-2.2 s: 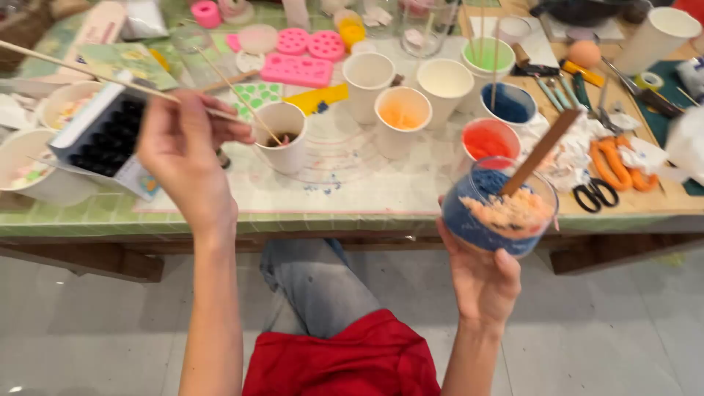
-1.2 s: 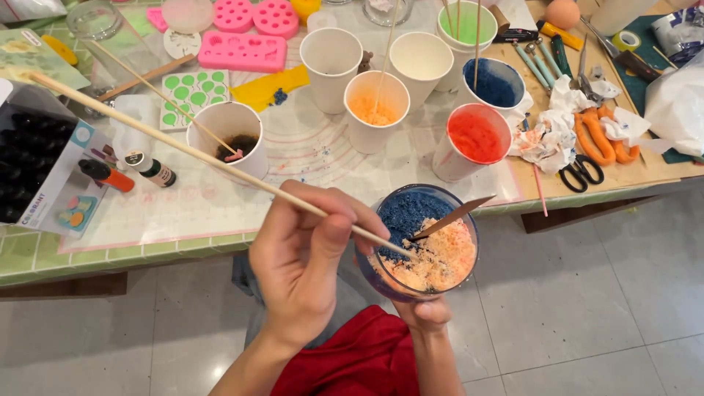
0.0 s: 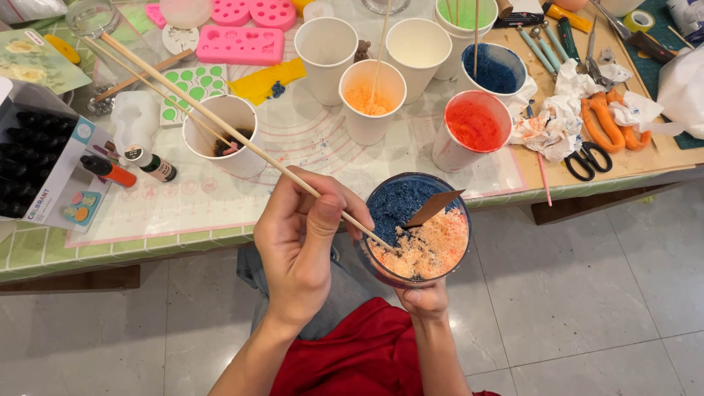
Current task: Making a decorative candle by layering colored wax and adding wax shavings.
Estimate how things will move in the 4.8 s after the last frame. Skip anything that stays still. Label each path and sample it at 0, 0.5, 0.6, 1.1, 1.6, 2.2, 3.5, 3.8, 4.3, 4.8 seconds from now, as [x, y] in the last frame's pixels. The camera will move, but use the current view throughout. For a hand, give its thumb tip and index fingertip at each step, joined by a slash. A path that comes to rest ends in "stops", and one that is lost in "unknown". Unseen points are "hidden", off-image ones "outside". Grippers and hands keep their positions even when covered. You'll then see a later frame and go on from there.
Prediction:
long wooden skewer: [249, 143] [253, 144] [255, 145] [262, 147] [271, 150] [278, 151] [296, 153] [295, 155] [295, 153] [298, 145]
left hand: [333, 197]/[338, 198] [333, 196]/[338, 196] [335, 196]/[339, 197] [337, 195]/[342, 197] [337, 196]/[344, 198] [340, 195]/[347, 198] [364, 199]/[368, 202] [363, 202]/[370, 203] [361, 199]/[369, 201] [362, 192]/[370, 195]

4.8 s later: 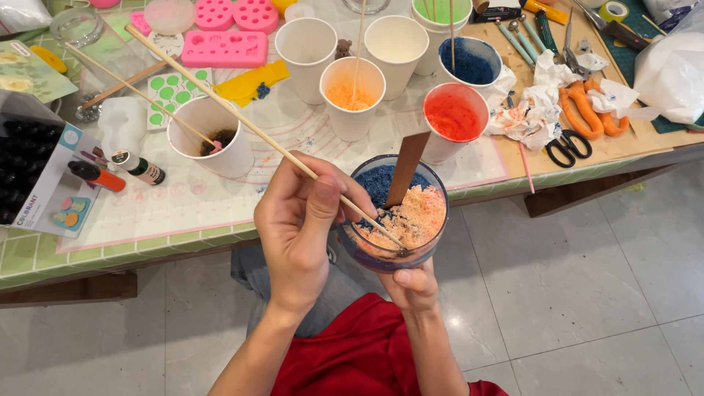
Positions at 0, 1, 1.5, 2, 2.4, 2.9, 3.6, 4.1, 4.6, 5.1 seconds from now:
long wooden skewer: [265, 136] [290, 131] [293, 129] [295, 128] [289, 129] [293, 125] stops
left hand: [330, 179]/[341, 183] [339, 162]/[348, 168] [343, 163]/[351, 169] [348, 164]/[354, 170] [337, 161]/[346, 166] [344, 162]/[352, 167] stops

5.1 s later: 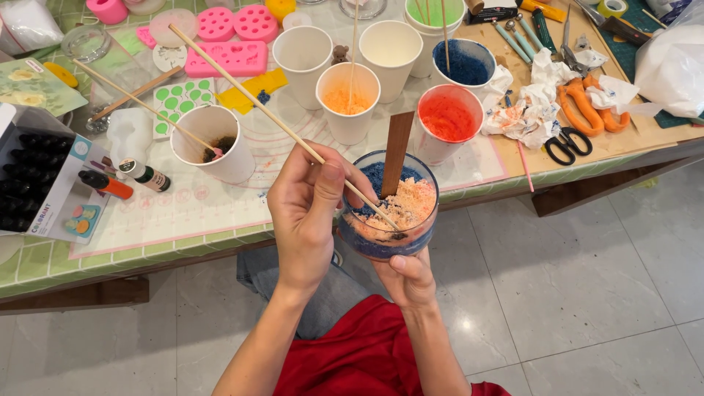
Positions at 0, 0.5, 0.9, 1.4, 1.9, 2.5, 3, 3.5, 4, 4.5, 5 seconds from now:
glass candle with blue and peach wax: [388, 206] [389, 205] [389, 205] [390, 206] [390, 206] [388, 206] [375, 213] [367, 220] [373, 219] stops
long wooden skewer: [285, 129] [284, 127] [286, 129] [289, 127] [288, 127] [281, 133] [250, 146] [237, 156] [249, 152] [255, 131] [262, 129]
left hand: [334, 162]/[344, 167] [334, 161]/[344, 166] [335, 161]/[345, 167] [339, 162]/[349, 167] [340, 162]/[347, 168] [330, 162]/[341, 166] [284, 160]/[302, 167] [275, 174]/[296, 180] [286, 170]/[305, 178] [297, 160]/[316, 169] [307, 162]/[324, 168]
right hand: [393, 259]/[389, 194] [394, 259]/[391, 193] [394, 259]/[391, 193] [396, 260]/[391, 193] [395, 260]/[390, 193] [396, 261]/[394, 192] [391, 260]/[375, 200] [386, 272]/[369, 204] [389, 274]/[373, 202] [389, 275]/[378, 201] [388, 276]/[378, 200]

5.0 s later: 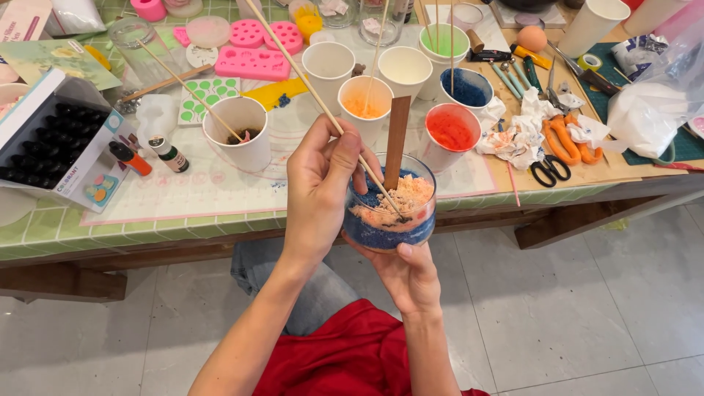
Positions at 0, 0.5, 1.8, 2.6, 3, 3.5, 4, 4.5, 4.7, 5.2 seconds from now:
long wooden skewer: [320, 102] [323, 100] [323, 113] [323, 113] [332, 103] [354, 106] [361, 106] stops
left hand: [353, 132]/[362, 143] [353, 132]/[362, 144] [339, 141]/[350, 151] [340, 141]/[351, 152] [353, 138]/[360, 149] [359, 131]/[368, 142] [365, 130]/[373, 143] stops

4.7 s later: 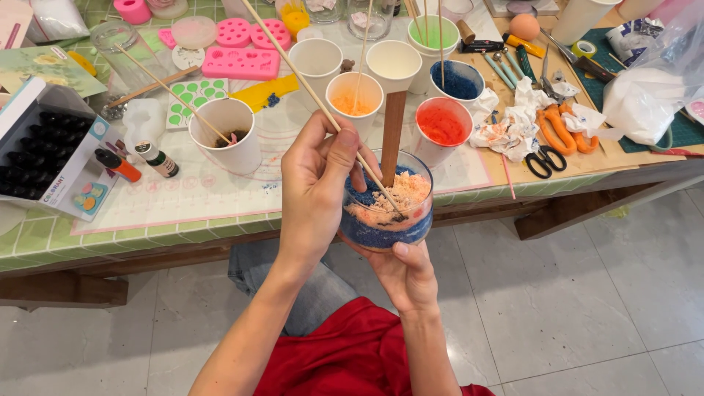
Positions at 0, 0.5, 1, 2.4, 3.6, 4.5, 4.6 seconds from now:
glass candle with blue and peach wax: [386, 201] [386, 202] [386, 203] [429, 136] [424, 39] [439, 189] [422, 190]
long wooden skewer: [319, 103] [317, 104] [317, 105] [284, 152] [274, 187] stops
pink plastic stirrer: [232, 139] [232, 139] [232, 139] [232, 139] [232, 139] [208, 139] [205, 139]
left hand: [350, 128]/[360, 138] [351, 129]/[359, 140] [350, 132]/[360, 141] [272, 186]/[277, 172] [274, 135]/[298, 150] [224, 139]/[218, 133] [230, 141]/[215, 117]
right hand: [396, 247]/[385, 190] [397, 247]/[387, 189] [397, 249]/[386, 191] [438, 175]/[426, 125] [417, 91]/[403, 12] [439, 226]/[428, 162] [421, 227]/[412, 166]

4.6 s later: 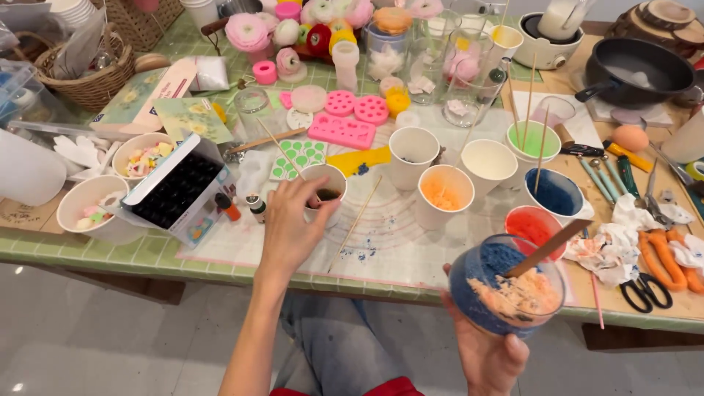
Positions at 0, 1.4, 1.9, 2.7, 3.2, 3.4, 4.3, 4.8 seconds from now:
glass candle with blue and peach wax: [506, 286] [345, 186] [357, 188] stops
pink plastic stirrer: [316, 199] [241, 209] [229, 213] [619, 285] [620, 283] [612, 270] [616, 291] [403, 261]
paper cup with dark wax: [323, 192] [299, 210] stops
left hand: [336, 205]/[329, 182] [239, 210]/[241, 206] [197, 213]/[202, 217] [604, 293]/[600, 294] [631, 294]/[617, 297] [621, 281]/[607, 286] [620, 316]/[609, 312] [353, 279]/[358, 286]
right hand: [510, 335]/[501, 260] [334, 220]/[368, 168] [367, 275]/[382, 225] [665, 286]/[677, 259] [614, 267]/[613, 254] [613, 256]/[612, 247] [609, 254]/[608, 243] [617, 284]/[609, 281]

